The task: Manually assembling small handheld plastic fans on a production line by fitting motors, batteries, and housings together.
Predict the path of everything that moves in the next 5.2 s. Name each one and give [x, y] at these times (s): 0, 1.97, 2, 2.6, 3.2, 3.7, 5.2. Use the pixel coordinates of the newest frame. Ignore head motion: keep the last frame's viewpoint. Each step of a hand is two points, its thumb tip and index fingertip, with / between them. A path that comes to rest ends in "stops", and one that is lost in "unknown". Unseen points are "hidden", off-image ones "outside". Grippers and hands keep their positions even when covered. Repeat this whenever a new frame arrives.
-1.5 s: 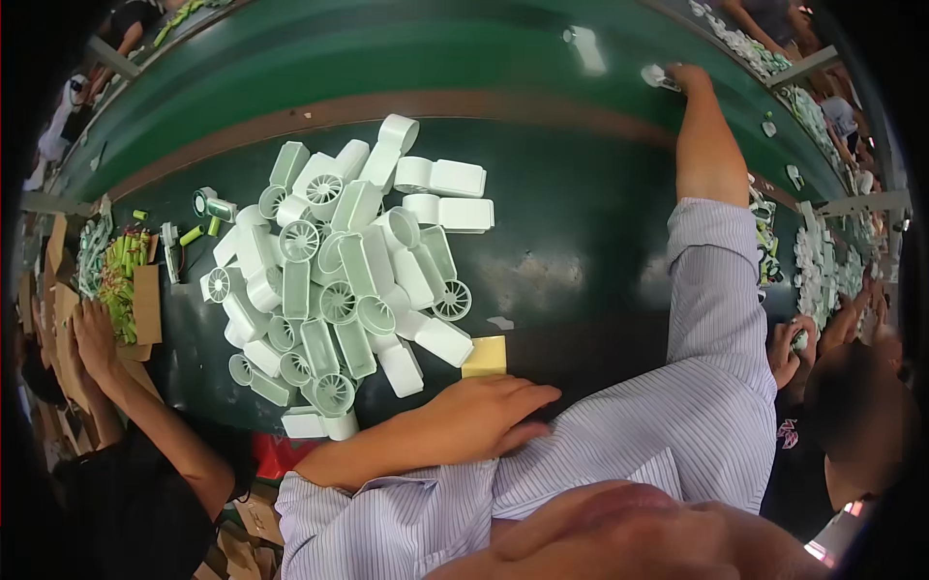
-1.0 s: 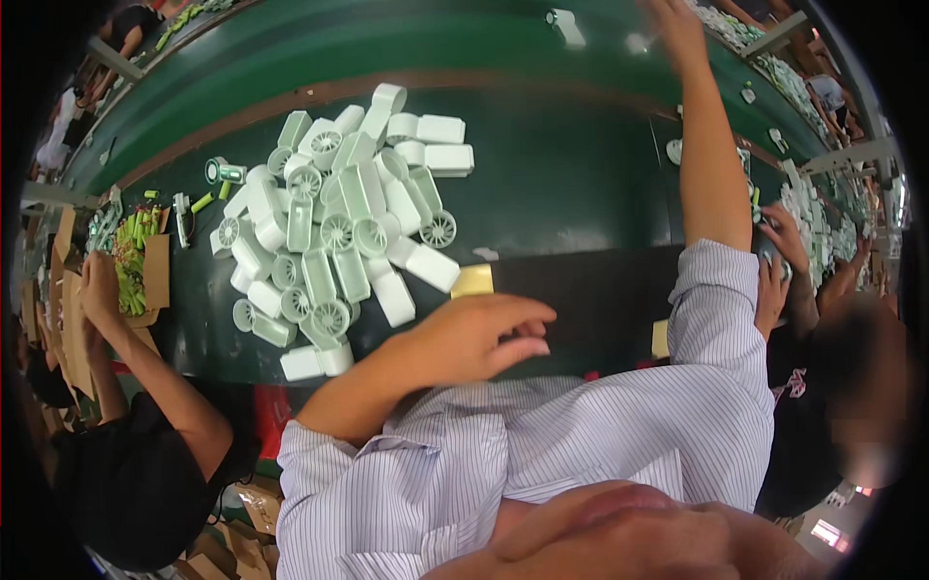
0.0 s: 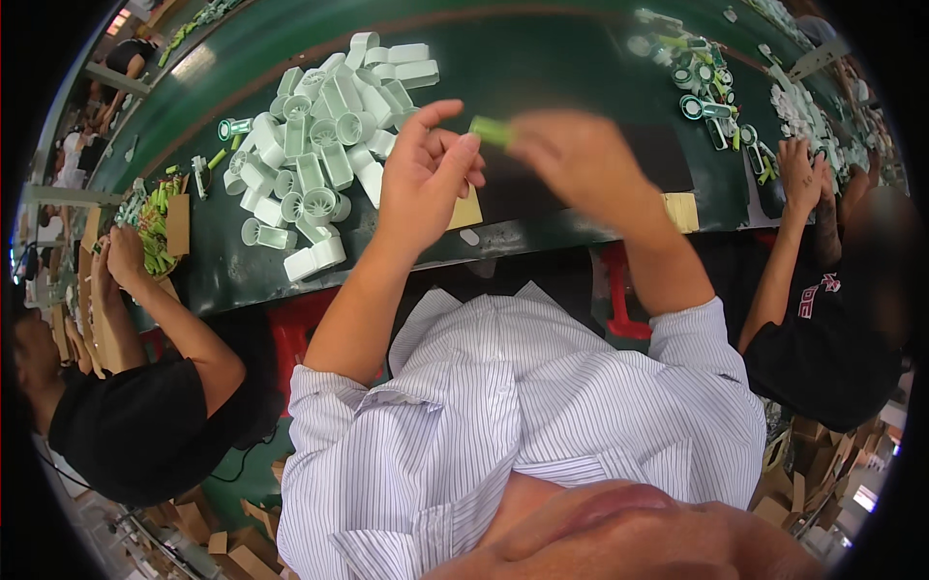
mint plastic fan housing: [314, 258] [314, 258] [314, 258] [314, 258] [340, 240] [434, 169] [436, 201]
fan front cover with motor: hidden [518, 179] [515, 190] [525, 260] [536, 242] [514, 267] [464, 272]
lime green battery: hidden [445, 171] [449, 167] [470, 188] [472, 168] [462, 189] [433, 221]
lime green battery: [492, 132] [505, 99] stops
left hand: [474, 142]/[476, 122] [479, 171]/[467, 157] [482, 168]/[470, 153] [373, 245]/[341, 203] [340, 263]/[304, 233] [433, 189]/[433, 150] [437, 237]/[432, 211]
right hand: [520, 145]/[518, 134] [516, 192]/[501, 133] [499, 208]/[474, 141] [496, 198]/[484, 184] [492, 175]/[484, 171] [483, 199]/[491, 195] [499, 196]/[476, 140]

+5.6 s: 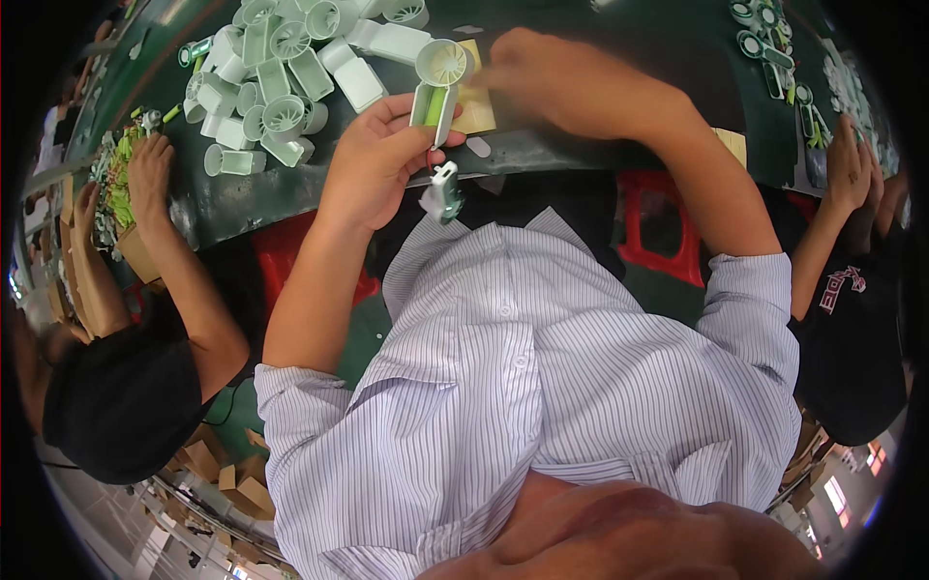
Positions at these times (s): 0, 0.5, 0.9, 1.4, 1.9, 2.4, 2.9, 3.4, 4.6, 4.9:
mint plastic fan housing: [437, 87] [440, 80] [448, 81] [454, 106] [453, 112] [455, 103] [466, 94] [471, 94] [517, 86] [548, 192]
fan front cover with motor: [444, 193] [455, 188] [459, 189] [463, 185] [468, 187] [475, 181] [476, 182] [474, 181] [513, 159] [532, 184]
lime green battery: [434, 107] [444, 101] [452, 99] [459, 105] hidden hidden hidden [471, 100] hidden hidden
left hand: [435, 123]/[439, 101] [448, 114]/[446, 96] [450, 115]/[449, 97] [462, 116]/[456, 93] [464, 122]/[460, 97] [463, 116]/[458, 95] [463, 116]/[457, 98] [466, 109]/[453, 80] [450, 93]/[503, 59] [515, 249]/[547, 121]
right hand: [527, 84]/[486, 68] [515, 49]/[483, 39] [530, 17]/[515, 11] [493, 69]/[461, 61] [489, 85]/[459, 86] [482, 80]/[477, 64] [488, 74]/[493, 29] [505, 66]/[487, 42] [546, 134]/[504, 191] [550, 135]/[497, 165]

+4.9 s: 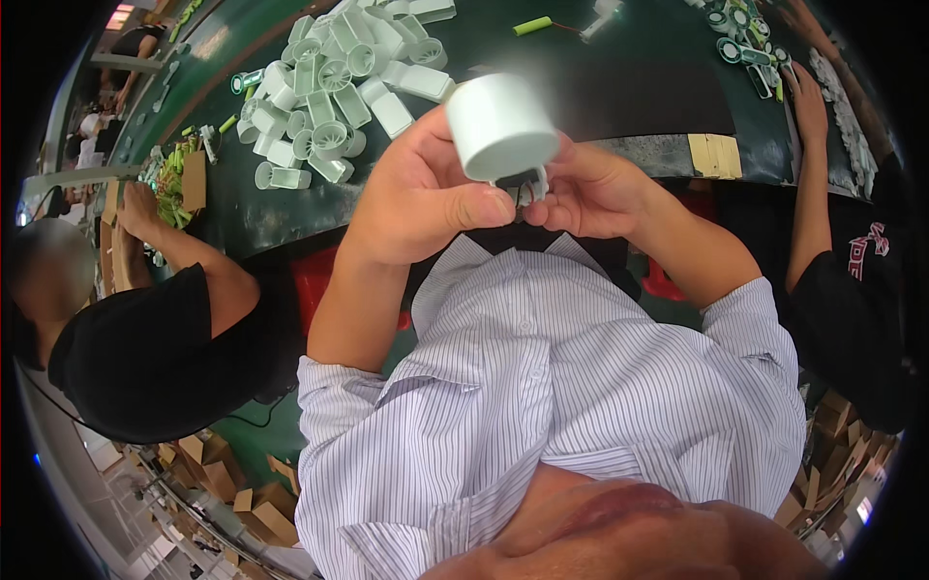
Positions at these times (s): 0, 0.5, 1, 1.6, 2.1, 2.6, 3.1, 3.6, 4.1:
mint plastic fan housing: [502, 133] [424, 114] [460, 93] [438, 102] [432, 103] [455, 116] [443, 111] [421, 109] [418, 114]
fan front cover with motor: [534, 186] [524, 80] [521, 76] [522, 79] [528, 75] [541, 59] [536, 63] [515, 56] [516, 74]
left hand: [499, 198]/[530, 120] [455, 115]/[444, 83] [496, 127]/[480, 87] [460, 116]/[446, 85] [455, 110]/[445, 79] [497, 126]/[465, 94] [481, 122]/[451, 86] [488, 114]/[378, 88] [489, 119]/[464, 89]
right hand: [545, 143]/[504, 172] [532, 107]/[501, 101] [525, 107]/[504, 99] [520, 124]/[512, 90] [524, 119]/[517, 87] [527, 105]/[515, 76] [532, 103]/[518, 80] [511, 99]/[496, 82] [509, 123]/[498, 94]

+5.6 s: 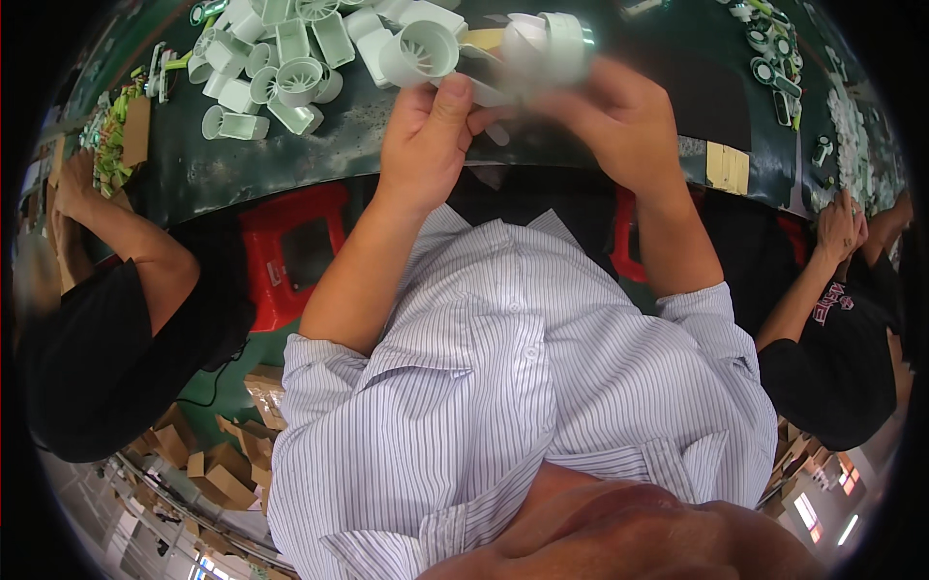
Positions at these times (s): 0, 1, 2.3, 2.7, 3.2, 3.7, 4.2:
mint plastic fan housing: [436, 61] [435, 60] [435, 46] [439, 47] [427, 45] [429, 53] [505, 45]
fan front cover with motor: [543, 55] [568, 46] [544, 30] [513, 32] [481, 29] [469, 43] [486, 71]
left hand: [451, 73]/[480, 46] [464, 77]/[481, 38] [472, 69]/[489, 35] [478, 72]/[486, 42] [462, 60]/[479, 37] [471, 48]/[478, 28] [488, 87]/outside
right hand: [542, 103]/[539, 60] [544, 96]/[537, 64] [541, 86]/[535, 47] [532, 83]/[529, 48] [518, 82]/[514, 47] [508, 90]/[498, 44] [557, 90]/[537, 27]

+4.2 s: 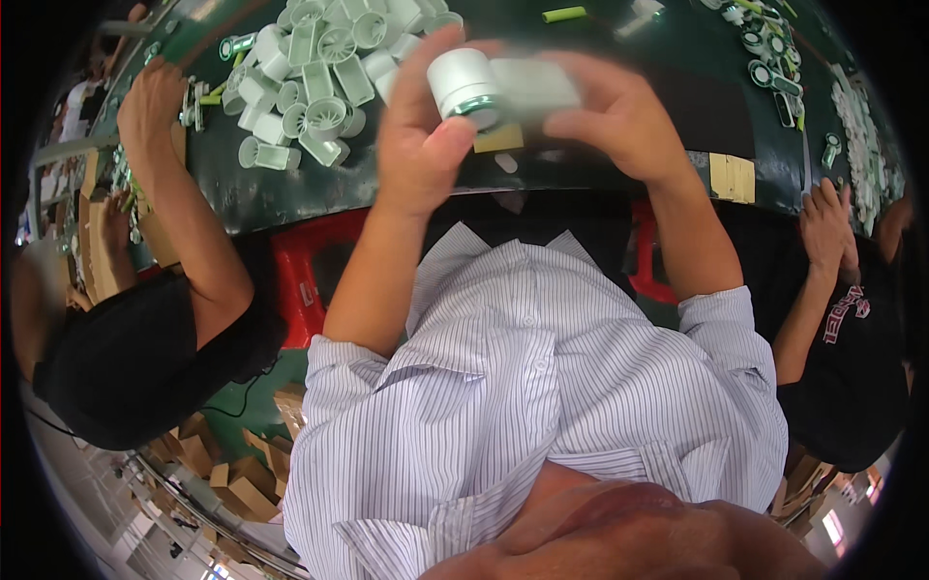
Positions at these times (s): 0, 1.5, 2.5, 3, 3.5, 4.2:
mint plastic fan housing: [496, 84] [497, 113] hidden outside hidden hidden
fan front cover with motor: [482, 110] [476, 136] hidden hidden hidden hidden
left hand: [479, 127]/[477, 36] [499, 146]/[486, 82] [496, 48]/[522, 57] [478, 89]/[485, 61] outside outside
right hand: [549, 121]/[527, 63] [531, 143]/[519, 84] [763, 50]/outside outside outside [587, 32]/[572, 13]

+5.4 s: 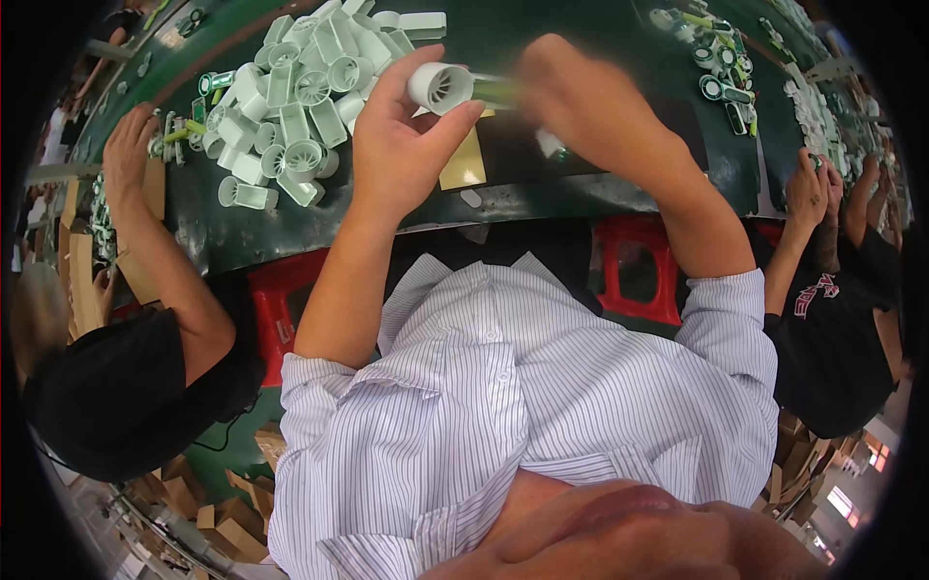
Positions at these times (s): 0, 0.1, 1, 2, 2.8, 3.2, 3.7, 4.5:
fan front cover with motor: [550, 142] [538, 137] [478, 169] [459, 232] [456, 225] stops
lime green battery: [496, 91] [493, 84] [470, 83] [457, 137] [470, 125] hidden hidden hidden
mint plastic fan housing: [459, 88] [459, 81] [472, 59] [463, 120] [479, 113] [471, 121] stops
left hand: [475, 106]/[446, 57] [480, 96]/[445, 47] [479, 89]/[468, 57] [462, 150]/[458, 135] [463, 142]/[462, 123] [465, 149]/[470, 128] [468, 150]/[466, 129] [462, 144]/[466, 127]
right hand: [523, 92]/[536, 78] [512, 84]/[525, 71] [494, 68]/[492, 46] [494, 136]/[485, 110] [542, 112]/[529, 101] [494, 125]/[484, 115] [492, 125]/[483, 112] [502, 127]/[474, 118]

